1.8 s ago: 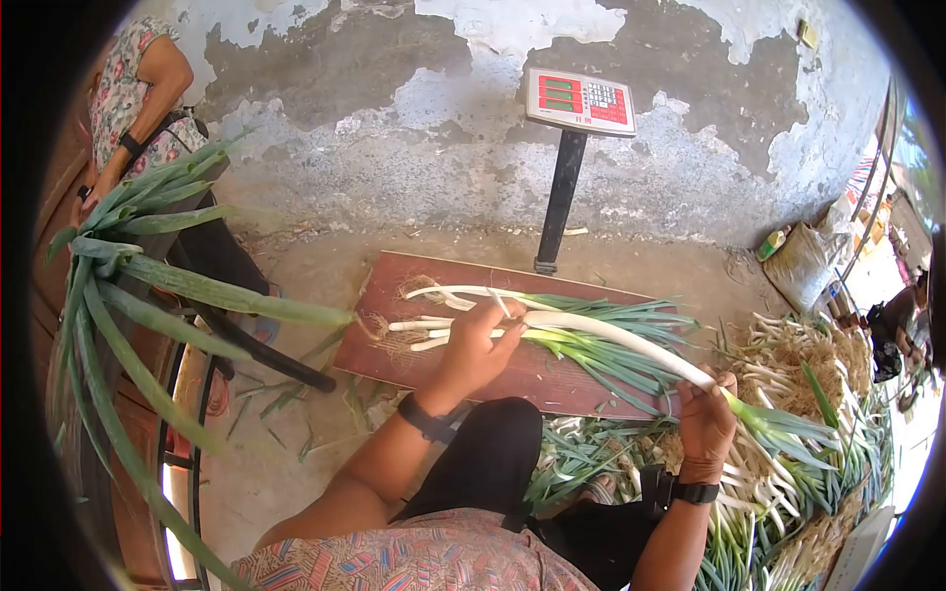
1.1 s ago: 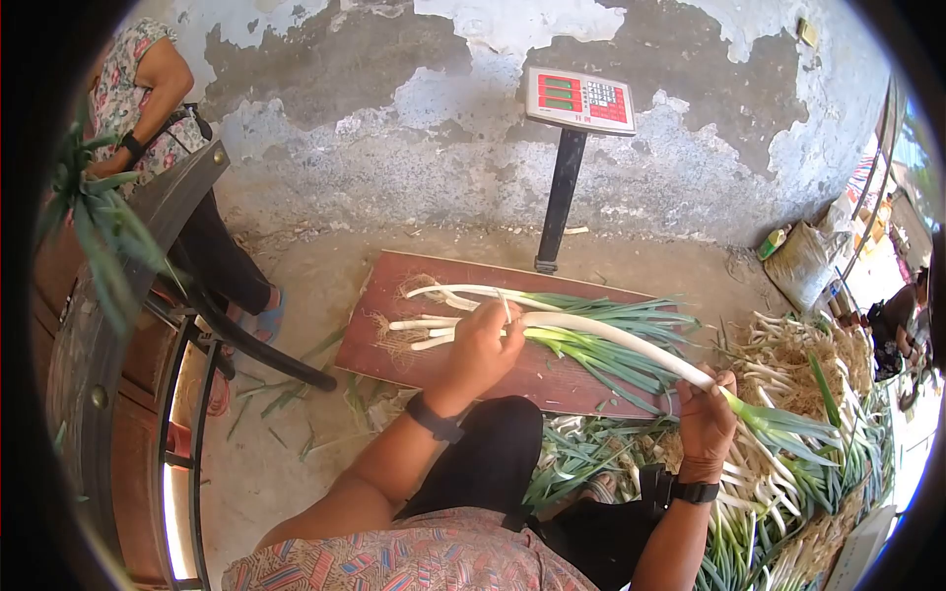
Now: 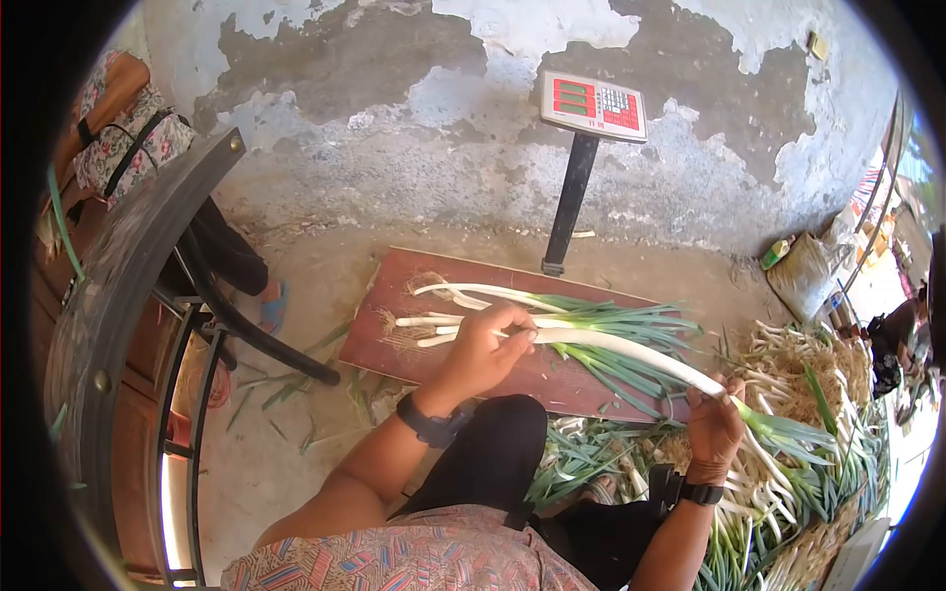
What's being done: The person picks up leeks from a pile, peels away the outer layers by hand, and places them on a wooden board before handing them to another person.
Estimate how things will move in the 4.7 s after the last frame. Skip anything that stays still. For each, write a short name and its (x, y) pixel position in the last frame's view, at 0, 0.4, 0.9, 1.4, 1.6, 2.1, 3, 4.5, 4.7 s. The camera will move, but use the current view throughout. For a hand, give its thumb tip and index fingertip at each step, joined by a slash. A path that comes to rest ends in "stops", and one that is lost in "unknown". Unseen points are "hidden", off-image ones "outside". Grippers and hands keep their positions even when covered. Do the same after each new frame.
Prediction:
long curved leek: (686, 372) (684, 380) (671, 411) (751, 441) (744, 476) (692, 491) (686, 448) (671, 412) (671, 412)
bunch of peeled leeks: (550, 321) (550, 321) (550, 321) (550, 321) (550, 321) (550, 321) (522, 312) (532, 333) (540, 336)
left hand: (529, 334)/(530, 332) (513, 337)/(512, 336) (446, 331)/(459, 327) (363, 328)/(371, 336) (403, 352)/(405, 354) (452, 339)/(453, 342) (481, 318)/(480, 316) (475, 358)/(489, 327) (476, 363)/(489, 334)
right hand: (728, 399)/(733, 390) (719, 396)/(727, 386) (715, 397)/(722, 392) (775, 460)/(776, 453) (760, 501)/(755, 494) (709, 520)/(701, 519) (706, 469)/(698, 470) (703, 315)/(700, 307) (588, 354)/(588, 349)

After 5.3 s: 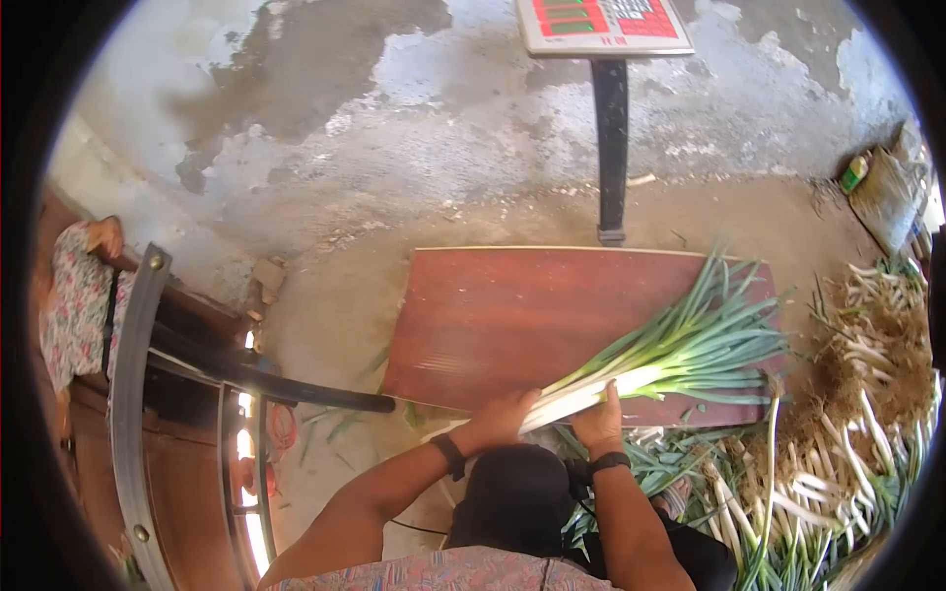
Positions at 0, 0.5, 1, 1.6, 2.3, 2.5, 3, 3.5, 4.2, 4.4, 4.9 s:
bunch of peeled leeks: (606, 381) (561, 370) (533, 403) (321, 343) (78, 311) (65, 345) (113, 496) (113, 523) (78, 427) hidden hidden
left hand: (527, 430)/(538, 391) (497, 413)/(505, 366) (420, 521)/(350, 481) outside/(217, 521) unknown
right hand: (611, 382)/(583, 376) (648, 352)/(617, 307) (667, 407)/(627, 286) unknown

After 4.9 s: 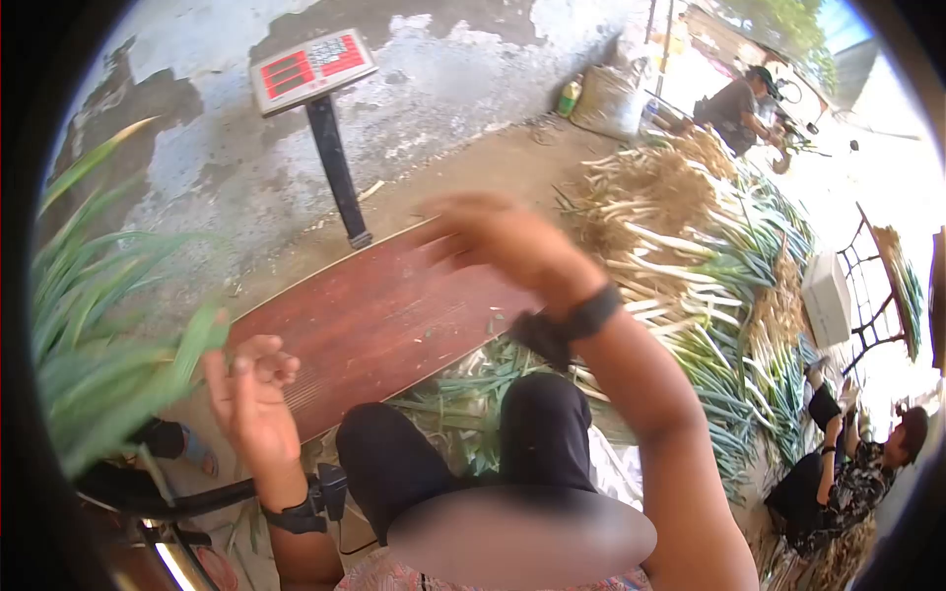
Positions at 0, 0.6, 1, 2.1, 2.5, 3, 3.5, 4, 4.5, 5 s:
long curved leek: (606, 345) (617, 347) (624, 334) (451, 296) (428, 271) (367, 308) (352, 377) (310, 288) (368, 288) (377, 314)
left hand: (236, 366)/(216, 318) (444, 344)/(446, 338) (478, 339)/(480, 337) (307, 326)/(318, 329) (289, 311)/(303, 317) (216, 366)/(233, 368) (207, 385)/(221, 383) (188, 358)/(203, 358) (264, 340)/(272, 340) (368, 353)/(372, 351)
right hand: (445, 210)/(424, 212) (639, 349)/(627, 356) (643, 339)/(639, 340) (614, 274)/(603, 274) (582, 284)/(578, 272) (572, 301)/(562, 308) (602, 371)/(610, 386) (689, 370)/(684, 371) (642, 463)/(648, 460) (645, 415)/(640, 420)

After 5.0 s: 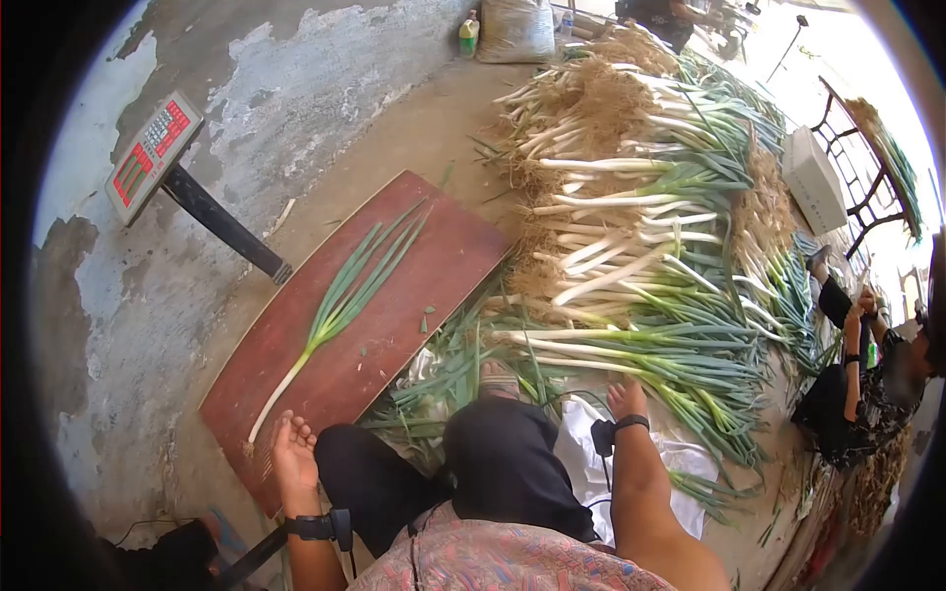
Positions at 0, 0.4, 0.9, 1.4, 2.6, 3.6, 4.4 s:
slender leek with long leaves: (628, 371) (625, 360) (638, 269) (402, 268) (292, 342) (243, 405) (247, 396)
left hand: (284, 418)/(289, 412) (292, 414)/(294, 409) (338, 387)/(345, 373) (225, 419)/(237, 416) (209, 435)/(211, 423) (199, 470)/(205, 464) (190, 473)/(196, 464)
right hand: (628, 374)/(625, 377) (617, 345)/(612, 349) (646, 262)/(642, 260) (416, 252)/(416, 237) (300, 288)/(306, 278) (404, 193)/(386, 187) (427, 210)/(416, 214)

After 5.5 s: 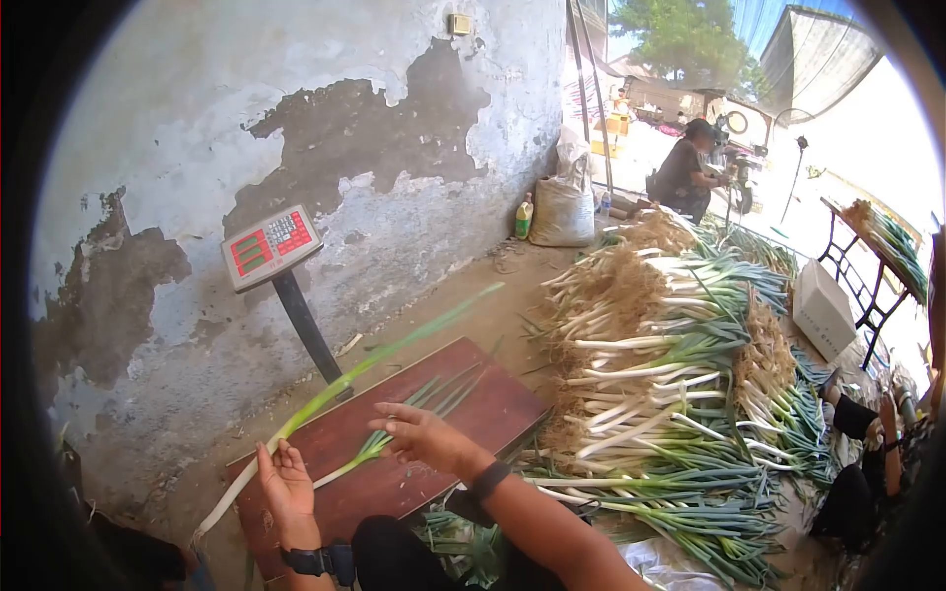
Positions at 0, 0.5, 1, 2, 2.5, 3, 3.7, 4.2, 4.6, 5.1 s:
slender leek with long leaves: (296, 423) (372, 426) (376, 455) (378, 467) stops
pair of thick leeks: hidden hidden hidden hidden hidden (650, 507) (628, 504) (664, 460) (592, 379) (402, 430)
left hand: (256, 445)/(267, 442) (293, 459)/(304, 462) (273, 492)/(278, 493) (152, 469)/(138, 481) (324, 487)/(328, 478) (358, 493)/(361, 486) (372, 488)/(374, 483) (376, 490)/(380, 486) (406, 470)/(416, 465) (312, 460)/(322, 454)
right hand: (390, 424)/(378, 411) (434, 385)/(432, 381) (485, 379)/(488, 385) (473, 376)/(469, 375) (488, 371)/(483, 372) (642, 504)/(635, 503) (619, 490)/(620, 497) (685, 454)/(680, 455) (614, 366)/(612, 363) (418, 448)/(408, 426)

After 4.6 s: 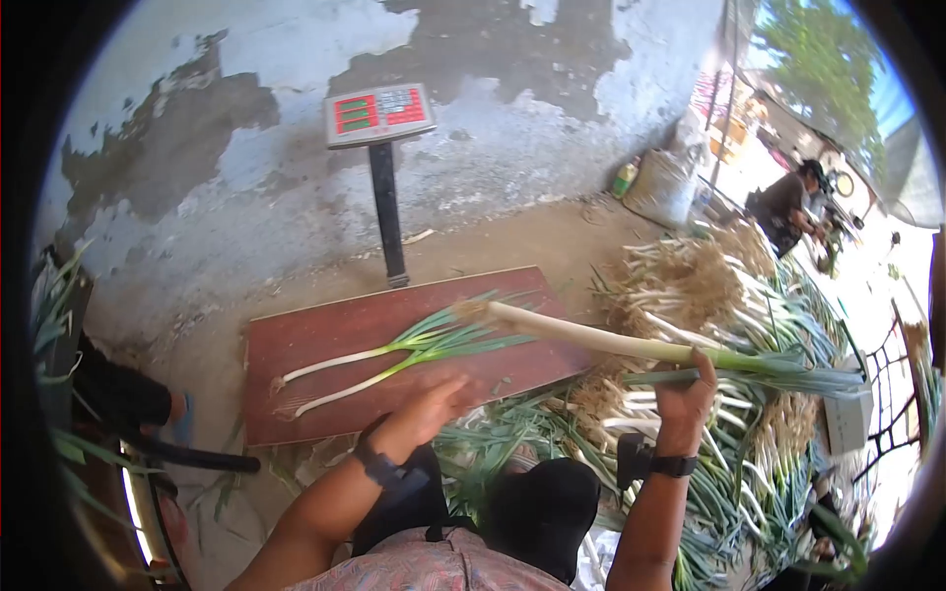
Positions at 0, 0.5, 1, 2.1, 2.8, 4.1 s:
pair of thick leeks: (673, 353) (484, 334) (411, 317) (468, 333) (479, 331) (526, 335)
left hand: (462, 376)/(472, 374) (365, 336)/(377, 332) (305, 333)/(308, 323) (292, 329)/(299, 318) (288, 335)/(268, 319) (375, 311)/(383, 309)
right hand: (696, 349)/(695, 345) (491, 357)/(490, 331) (484, 384)/(502, 360) (576, 315)/(579, 292) (547, 319)/(551, 291) (553, 328)/(564, 308)

